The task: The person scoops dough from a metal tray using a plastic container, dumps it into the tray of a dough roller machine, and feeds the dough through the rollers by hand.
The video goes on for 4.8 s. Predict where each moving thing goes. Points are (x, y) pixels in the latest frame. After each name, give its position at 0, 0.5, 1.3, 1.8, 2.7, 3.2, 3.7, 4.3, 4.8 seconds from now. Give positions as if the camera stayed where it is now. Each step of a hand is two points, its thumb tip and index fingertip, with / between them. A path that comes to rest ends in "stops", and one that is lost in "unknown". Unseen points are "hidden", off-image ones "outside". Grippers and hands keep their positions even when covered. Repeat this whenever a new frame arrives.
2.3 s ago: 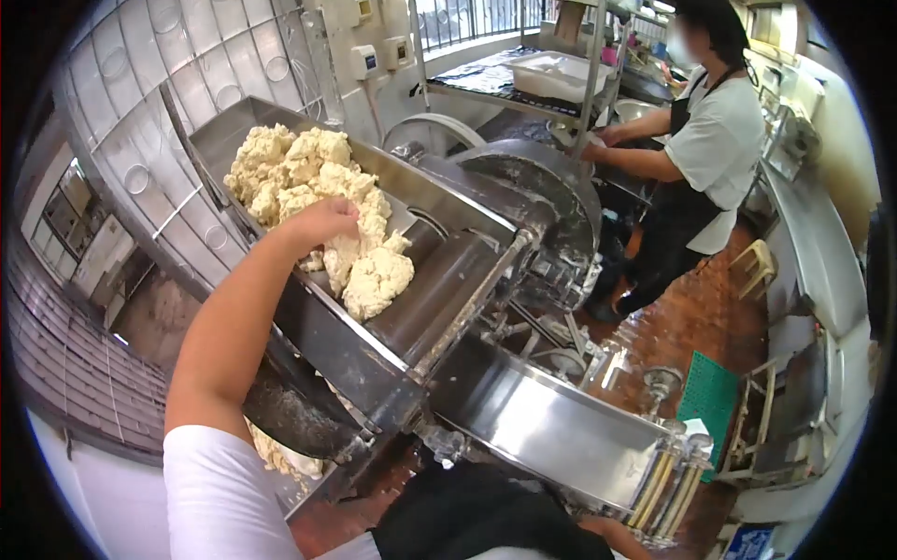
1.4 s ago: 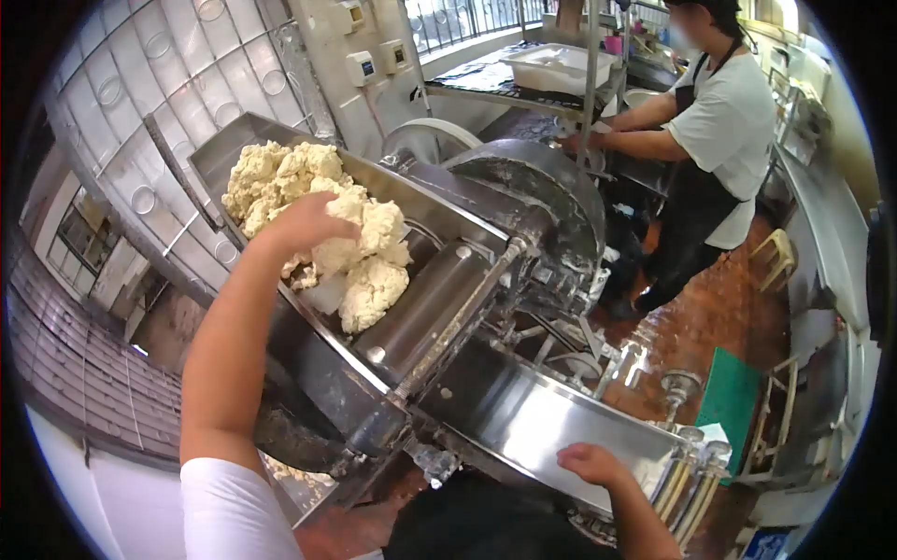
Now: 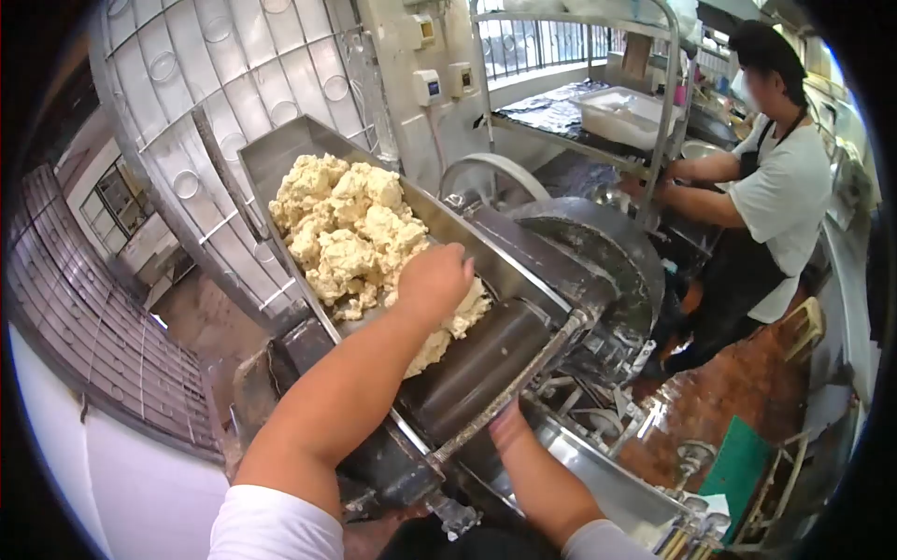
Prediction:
flattened dough sheet: hidden hidden (518, 435) (486, 463) (486, 463) (486, 463) (496, 444) (502, 430) (524, 449)
left hand: (469, 262)/(454, 267) (474, 271)/(460, 271) (475, 284)/(454, 292) (452, 322)/(428, 329) (434, 331)/(411, 341) (457, 301)/(436, 340) (439, 258)/(431, 281) (437, 257)/(425, 278) (437, 262)/(441, 275)
right hand: (505, 360)/(479, 352) (493, 353)/(470, 346) (539, 434)/(536, 424) (539, 465)/(533, 463) (485, 362)/(456, 360) unknown

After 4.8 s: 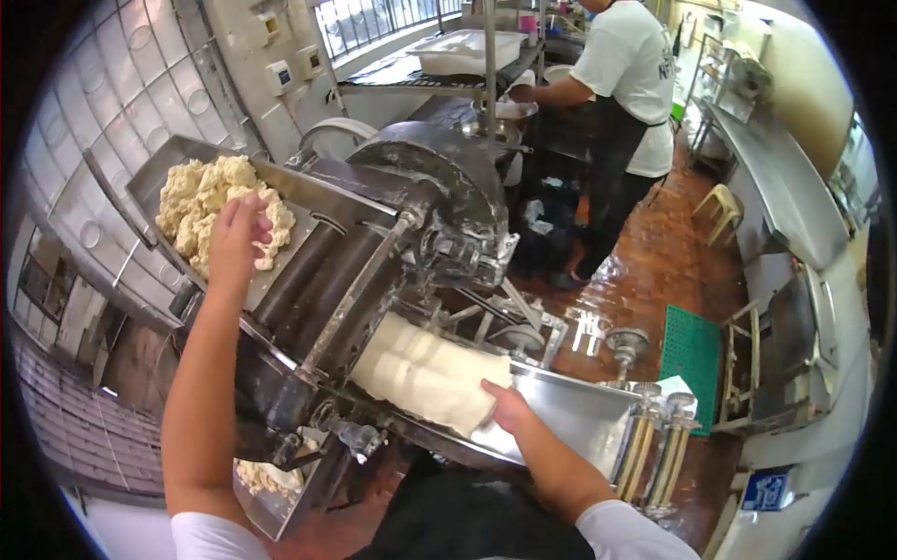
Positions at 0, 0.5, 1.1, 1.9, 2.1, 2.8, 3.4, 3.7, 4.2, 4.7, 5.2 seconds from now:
flattened dough sheet: (432, 374) (495, 409) (471, 412) (471, 412) (475, 411) (488, 409) (517, 434) (501, 428) (485, 423) stops
left hand: (253, 197)/(268, 211) (328, 504)/(367, 504) (352, 421)/(382, 421) (355, 425)/(389, 425) (356, 424)/(387, 427) (364, 492)/(391, 466) (202, 214)/(189, 218) (237, 219)/(217, 225) (300, 244)/(265, 236) (316, 223)/(297, 231) (313, 246)/(303, 249)
right hand: (484, 382)/(478, 378) (571, 419)/(581, 426) (462, 234)/(470, 249) (509, 354)/(509, 362) (517, 409)/(526, 406) (529, 446)/(543, 418) (580, 454)/(587, 445) (554, 441)/(568, 430) (516, 404)/(523, 396) (479, 405)/(484, 399) (382, 294)/(357, 302)

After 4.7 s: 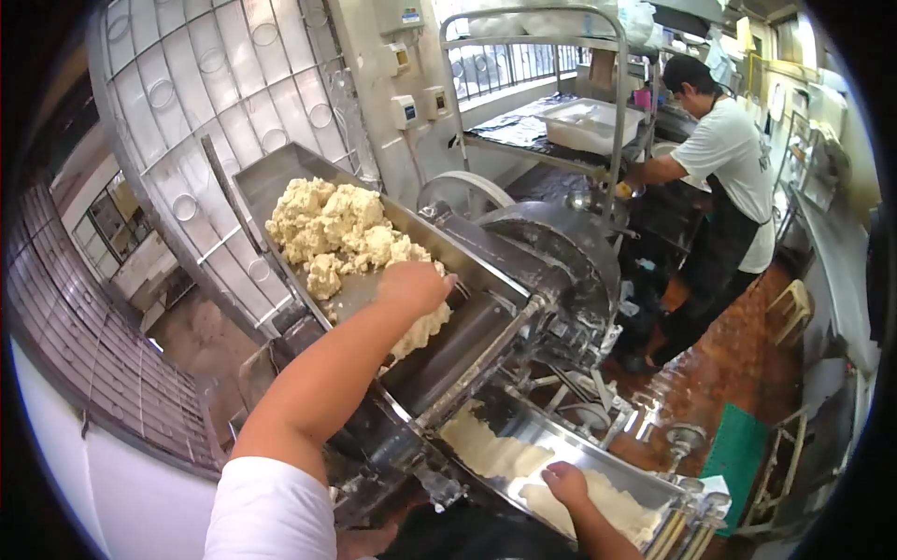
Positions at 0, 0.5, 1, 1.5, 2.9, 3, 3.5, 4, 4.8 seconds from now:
crumbly yellow dough: (350, 245) (348, 243) (341, 236) (342, 236) (332, 234) (327, 234) (339, 239) (344, 242) (330, 231)
flattened dough sheet: (554, 490) (554, 490) (554, 490) (477, 432) (526, 471) (532, 472) (528, 472) (530, 470) (472, 444)
left hand: (450, 285)/(426, 285) (443, 306)/(429, 304) (452, 290)/(435, 294) (451, 282)/(434, 293) (439, 248)/(427, 263) (414, 224)/(402, 224) (456, 281)/(433, 269) (446, 292)/(430, 281) (456, 292)/(442, 303)
right hand: (544, 474)/(549, 470) (488, 359)/(462, 360) (477, 347)/(447, 342) (502, 379)/(480, 379) (584, 492)/(594, 489) (587, 489)/(598, 485) (573, 492)/(575, 494) (576, 479)/(577, 477) (477, 337)/(448, 333)

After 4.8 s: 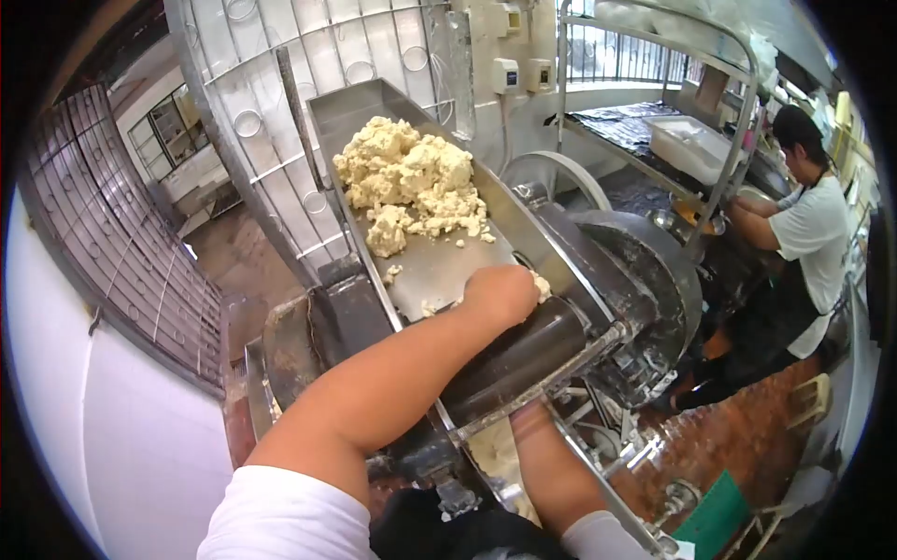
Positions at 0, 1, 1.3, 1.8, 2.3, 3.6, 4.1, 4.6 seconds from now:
crumbly yellow dough: (409, 185) (413, 185) (412, 186) (428, 190) (429, 193) (416, 198) (401, 177) (423, 205)
flattened dough sheet: (496, 451) (511, 432) (534, 438) (553, 460) (544, 485) (515, 469) (515, 469) (499, 457)
left hand: (535, 292)/(515, 299) (551, 301)/(532, 303) (528, 281)/(506, 286) (470, 134)/(454, 132) (469, 199)/(452, 173) (540, 284)/(508, 304) (481, 177)/(461, 161) (480, 232)/(459, 208)
right hand: (536, 341)/(508, 328) (536, 416)/(524, 407) (557, 451)/(550, 438) (579, 501)/(575, 490) (577, 513)/(572, 513) (567, 467)/(563, 465) (538, 354)/(508, 339) (561, 371)/(531, 350)

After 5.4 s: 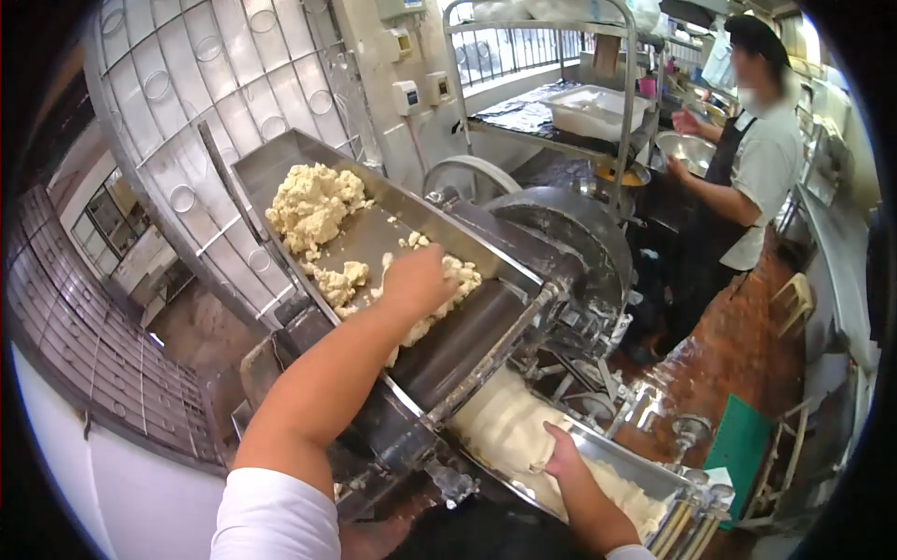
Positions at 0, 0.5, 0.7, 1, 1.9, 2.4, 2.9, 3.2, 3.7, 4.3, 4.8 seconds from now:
crumbly yellow dough: (357, 259) (385, 266) (389, 278) (384, 280) (354, 245) (321, 224) (317, 216) (312, 219) (313, 221) (313, 213) (325, 203)
flattened dough sheet: (516, 427) (540, 450) (538, 458) (541, 462) (510, 454) (510, 454) (510, 454) (508, 416) (524, 409) (536, 427) (553, 457)
left hand: (452, 276)/(433, 265) (391, 243)/(370, 246) (387, 261)/(365, 268) (403, 268)/(380, 269) (444, 278)/(437, 284) (431, 248)/(414, 259) (455, 277)/(443, 283) (451, 301)/(432, 306) (445, 311)/(424, 328) (453, 296)/(434, 315) (311, 150)/(296, 159)
right hand: (545, 426)/(531, 421) (583, 472)/(583, 468) (582, 489)/(584, 488) (578, 483)/(582, 482) (542, 419)/(536, 420) (474, 333)/(449, 333) (477, 339)/(456, 340) (512, 382)/(504, 381) (549, 431)/(544, 422) (583, 466)/(584, 459) (626, 492)/(626, 493)

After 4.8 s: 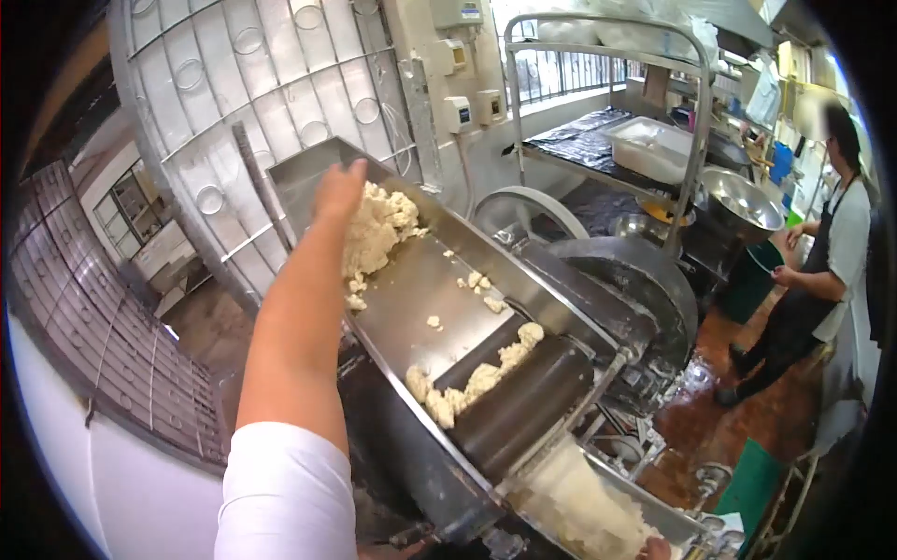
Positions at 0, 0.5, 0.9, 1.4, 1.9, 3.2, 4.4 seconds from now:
crumbly yellow dough: (376, 228) (368, 238) (383, 251) (409, 274) (420, 273) (414, 286) (453, 306)
flattened dough sheet: (582, 501) (580, 506) (575, 509) (575, 509) (575, 509) (575, 509) (552, 461)
left hand: (365, 167)/(345, 174) (377, 209)/(368, 209) (466, 283)/(439, 251) (499, 305)/(476, 278) (512, 311)/(495, 302) (411, 258)/(386, 235) (505, 333)/(472, 331)
right hand: (649, 539)/(648, 539) (652, 517)/(647, 520) (651, 509)/(647, 511) (664, 516)/(658, 519) (655, 524)/(647, 523) (567, 463)/(553, 460) (571, 431)/(546, 430)

